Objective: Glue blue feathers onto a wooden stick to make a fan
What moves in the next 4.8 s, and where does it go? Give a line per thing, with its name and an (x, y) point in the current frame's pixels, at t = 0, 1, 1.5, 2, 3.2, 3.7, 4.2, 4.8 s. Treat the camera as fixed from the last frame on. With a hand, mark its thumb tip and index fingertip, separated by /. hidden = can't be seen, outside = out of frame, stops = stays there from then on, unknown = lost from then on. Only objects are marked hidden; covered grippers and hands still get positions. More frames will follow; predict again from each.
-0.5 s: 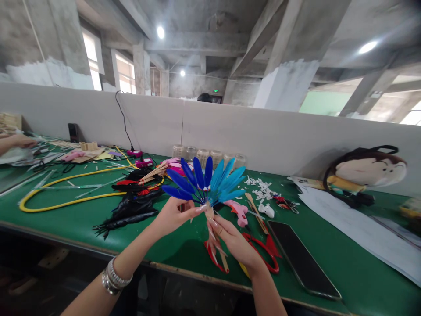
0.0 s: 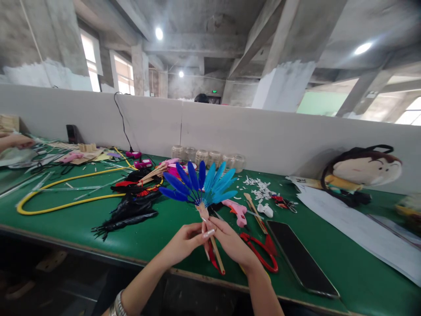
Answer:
blue feather fan with wooden handle: (200, 199) (192, 190) (189, 190) (185, 190) (197, 192) stops
pink hot glue gun: (237, 209) (234, 207) (234, 202) (251, 188) (227, 195) (227, 195) (227, 196) (228, 199)
left hand: (211, 235)/(216, 234) (203, 231)/(203, 235) (202, 231)/(201, 236) (200, 229)/(199, 234) (203, 235)/(203, 239) (203, 235)/(203, 240) (204, 236)/(204, 238) (205, 235)/(205, 236)
right hand: (207, 219)/(204, 233) (234, 211)/(240, 212) (236, 210)/(240, 212) (236, 202)/(241, 196) (227, 206)/(237, 199) (228, 206)/(238, 199) (229, 206)/(240, 200) (230, 207)/(241, 200)

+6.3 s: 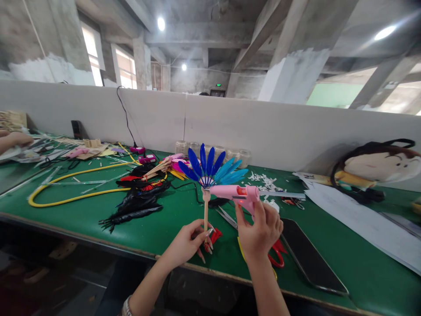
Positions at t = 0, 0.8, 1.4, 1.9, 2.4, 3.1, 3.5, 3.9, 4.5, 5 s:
blue feather fan with wooden handle: (206, 188) (205, 188) (196, 183) (184, 183) (189, 184) (224, 188) (232, 184) (230, 184) (226, 186) (225, 186)
pink hot glue gun: (238, 194) (239, 195) (226, 201) (242, 199) (236, 204) (243, 206) stops
bunch of black feathers: (134, 205) (134, 205) (134, 205) (134, 205) (134, 205) (134, 205) (138, 205) (158, 204) (155, 207) (144, 203)
left hand: (212, 231)/(213, 229) (211, 231)/(212, 229) (206, 225)/(208, 223) (200, 218)/(202, 219) (203, 222)/(205, 224) (213, 240)/(218, 244) (130, 203)/(120, 197) (150, 205)/(145, 196) (142, 201)/(136, 204) (130, 199)/(128, 196)
right hand: (240, 203)/(252, 196) (240, 204)/(251, 197) (233, 206)/(239, 206) (242, 205)/(244, 210) (235, 209)/(240, 214) (213, 218)/(205, 223) (221, 210)/(214, 220) (220, 211)/(214, 221) (217, 213)/(211, 223) (215, 215)/(210, 222)

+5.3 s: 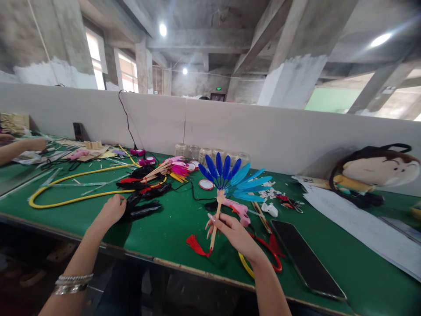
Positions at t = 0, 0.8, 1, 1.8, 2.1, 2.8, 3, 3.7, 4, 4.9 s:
blue feather fan with wooden handle: (221, 190) (220, 190) (220, 190) (218, 191) (218, 190) (217, 189) (216, 189) (221, 182) (247, 180) (271, 179)
bunch of black feathers: (140, 207) (140, 197) (139, 192) (155, 188) stops
single dark blue feather: hidden hidden (136, 203) (136, 203) (131, 201) (129, 196) (155, 194) (208, 211) (227, 206) (247, 207)
left hand: (124, 199)/(124, 200) (124, 195)/(123, 196) (122, 187)/(119, 189) (139, 201)/(126, 198) (130, 209)/(125, 213) (133, 207)/(128, 222) (157, 210)/(152, 224) (198, 231)/(195, 245) (180, 217)/(181, 206) outside
right hand: (212, 217)/(206, 224) (211, 218)/(207, 226) (212, 218)/(206, 226) (212, 218)/(206, 226) (211, 217)/(205, 226) (211, 218)/(206, 224) (211, 216)/(208, 221) (202, 215)/(213, 217) (220, 207)/(230, 211) (241, 208)/(253, 215)

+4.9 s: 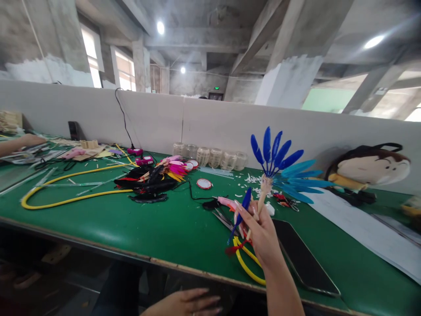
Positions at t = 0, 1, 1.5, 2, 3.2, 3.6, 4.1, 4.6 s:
blue feather fan with wooden handle: (268, 177) (230, 177) (228, 178) (220, 180) (205, 187) stops
single dark blue feather: (244, 205) (218, 213) (205, 213) (171, 203) (164, 188) (163, 190) stops
left hand: outside (218, 257)/(210, 266) (217, 253)/(215, 267) (196, 212)/(194, 225) (193, 187)/(193, 202) (192, 188)/(193, 201) (191, 189)/(191, 202) (192, 189)/(195, 198)
right hand: (238, 206)/(250, 213) (212, 217)/(218, 211) (207, 222)/(216, 213) (221, 209)/(211, 213) (212, 215)/(206, 233) (213, 216)/(211, 234) stops

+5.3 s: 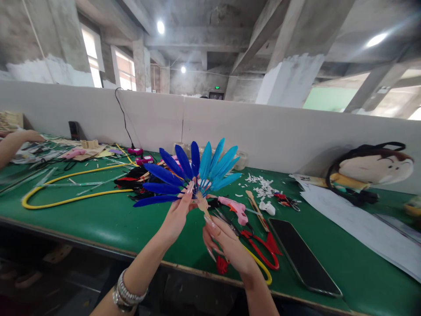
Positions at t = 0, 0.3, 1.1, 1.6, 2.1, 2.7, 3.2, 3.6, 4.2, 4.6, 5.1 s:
blue feather fan with wooden handle: (199, 192) (199, 193) (200, 181) (187, 187) (188, 199) (186, 201) (187, 197) stops
pink hot glue gun: (236, 207) (236, 207) (236, 207) (236, 207) (236, 207) (236, 207) (229, 198) (237, 180) (227, 169) (214, 177) (205, 181)
single dark blue feather: (155, 200) (155, 199) (215, 162) (220, 174) (212, 203) (209, 204) (210, 198) (210, 196) (210, 196) (207, 195) (203, 196)
left hand: (191, 188)/(196, 178) (193, 189)/(199, 180) (211, 223)/(211, 206) (197, 212)/(201, 210) (192, 216)/(190, 222) (183, 220)/(178, 222) (190, 217)/(179, 234) (196, 213)/(179, 227) (191, 222)/(180, 229) stops
right hand: (207, 219)/(207, 236) (206, 220)/(207, 236) (206, 212)/(202, 209) (190, 232)/(186, 225) (220, 236)/(214, 242) (256, 220)/(258, 225) (227, 203)/(234, 208) (239, 189)/(243, 199) (228, 180)/(232, 184) (216, 190)/(226, 184) (213, 195)/(216, 189)

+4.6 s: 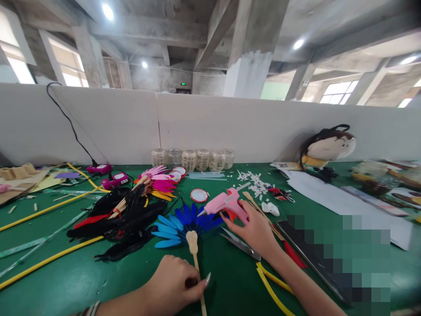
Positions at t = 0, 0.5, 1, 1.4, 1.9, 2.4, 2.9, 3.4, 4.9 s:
pink hot glue gun: (224, 204) (214, 212) (211, 213) (212, 212) (211, 213) (210, 217) (224, 215) (244, 206) (228, 201)
small black feather: (221, 217) (221, 217) (221, 217) (221, 217) (221, 217) (221, 217) (221, 217) (221, 217) (218, 199)
right hand: (226, 216)/(234, 202) (223, 224)/(224, 212) (222, 224)/(222, 213) (224, 222)/(223, 212) (224, 222)/(224, 212) (222, 225)/(223, 215) (232, 221)/(237, 213) (243, 210)/(241, 205) (230, 195)/(223, 191)

